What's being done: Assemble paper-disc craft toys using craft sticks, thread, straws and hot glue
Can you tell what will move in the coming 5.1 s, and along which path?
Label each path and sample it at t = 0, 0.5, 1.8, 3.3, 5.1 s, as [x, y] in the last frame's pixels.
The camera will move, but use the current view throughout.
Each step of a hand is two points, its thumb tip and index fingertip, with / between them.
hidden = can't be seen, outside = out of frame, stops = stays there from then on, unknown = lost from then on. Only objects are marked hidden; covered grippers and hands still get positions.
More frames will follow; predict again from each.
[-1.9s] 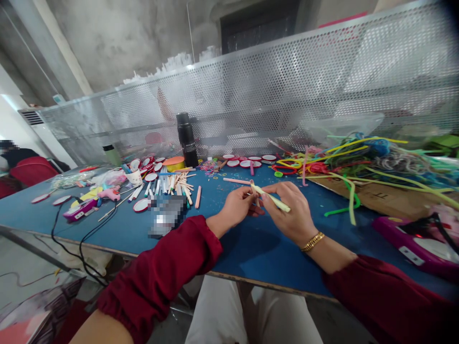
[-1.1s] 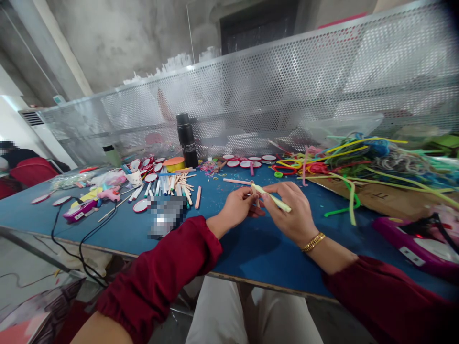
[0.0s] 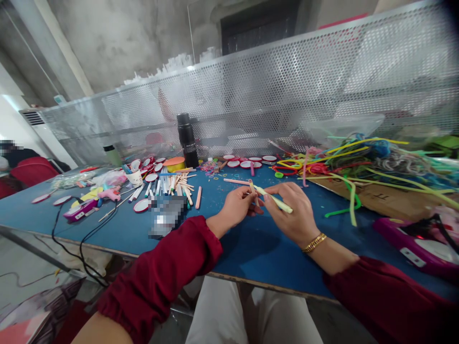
pale yellow marker: [274, 200] [273, 200] [273, 200] hidden [258, 167]
right hand: [267, 195]/[267, 196] [266, 195]/[265, 196] [266, 196]/[265, 196] [254, 168]/[253, 168] [194, 202]/[193, 203]

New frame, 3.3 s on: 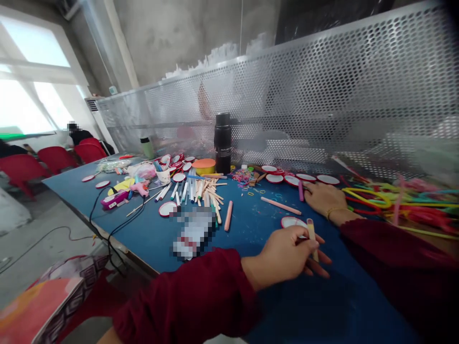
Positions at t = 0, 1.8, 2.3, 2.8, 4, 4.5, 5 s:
wooden craft stick: [313, 239] hidden hidden hidden [306, 223] [302, 221] [298, 220]
cream marker with pale cap: hidden [211, 202] [217, 205] [257, 209] [355, 259] [247, 226] [228, 214]
right hand: [304, 190]/[302, 189] [222, 222]/[221, 221] [227, 216]/[225, 209] [282, 204]/[282, 204] [337, 244]/[329, 250] [244, 231]/[235, 217] [223, 218]/[227, 207]

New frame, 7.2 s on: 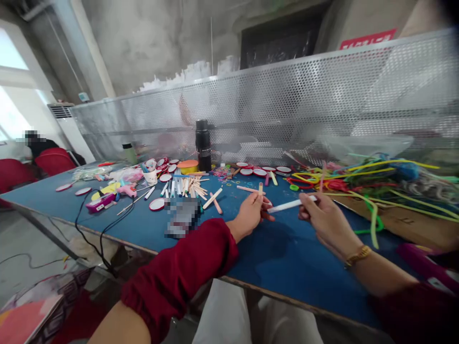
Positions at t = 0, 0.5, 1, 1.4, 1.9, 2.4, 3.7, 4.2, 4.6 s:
wooden craft stick: [260, 192] [266, 195] [253, 191] [265, 190] [270, 196] stops
white marker: [290, 204] [292, 206] [314, 202] [301, 208] [298, 211] [297, 212] stops
left hand: [263, 195]/[268, 201] [267, 195]/[269, 205] [254, 194]/[258, 202] [270, 193]/[275, 198] [282, 200]/[280, 204] stops
right hand: [295, 193]/[303, 202] [294, 192]/[296, 205] [307, 194]/[305, 198] [291, 203]/[294, 200] [289, 207]/[292, 205] [289, 208]/[292, 207] [288, 209]/[289, 209] stops

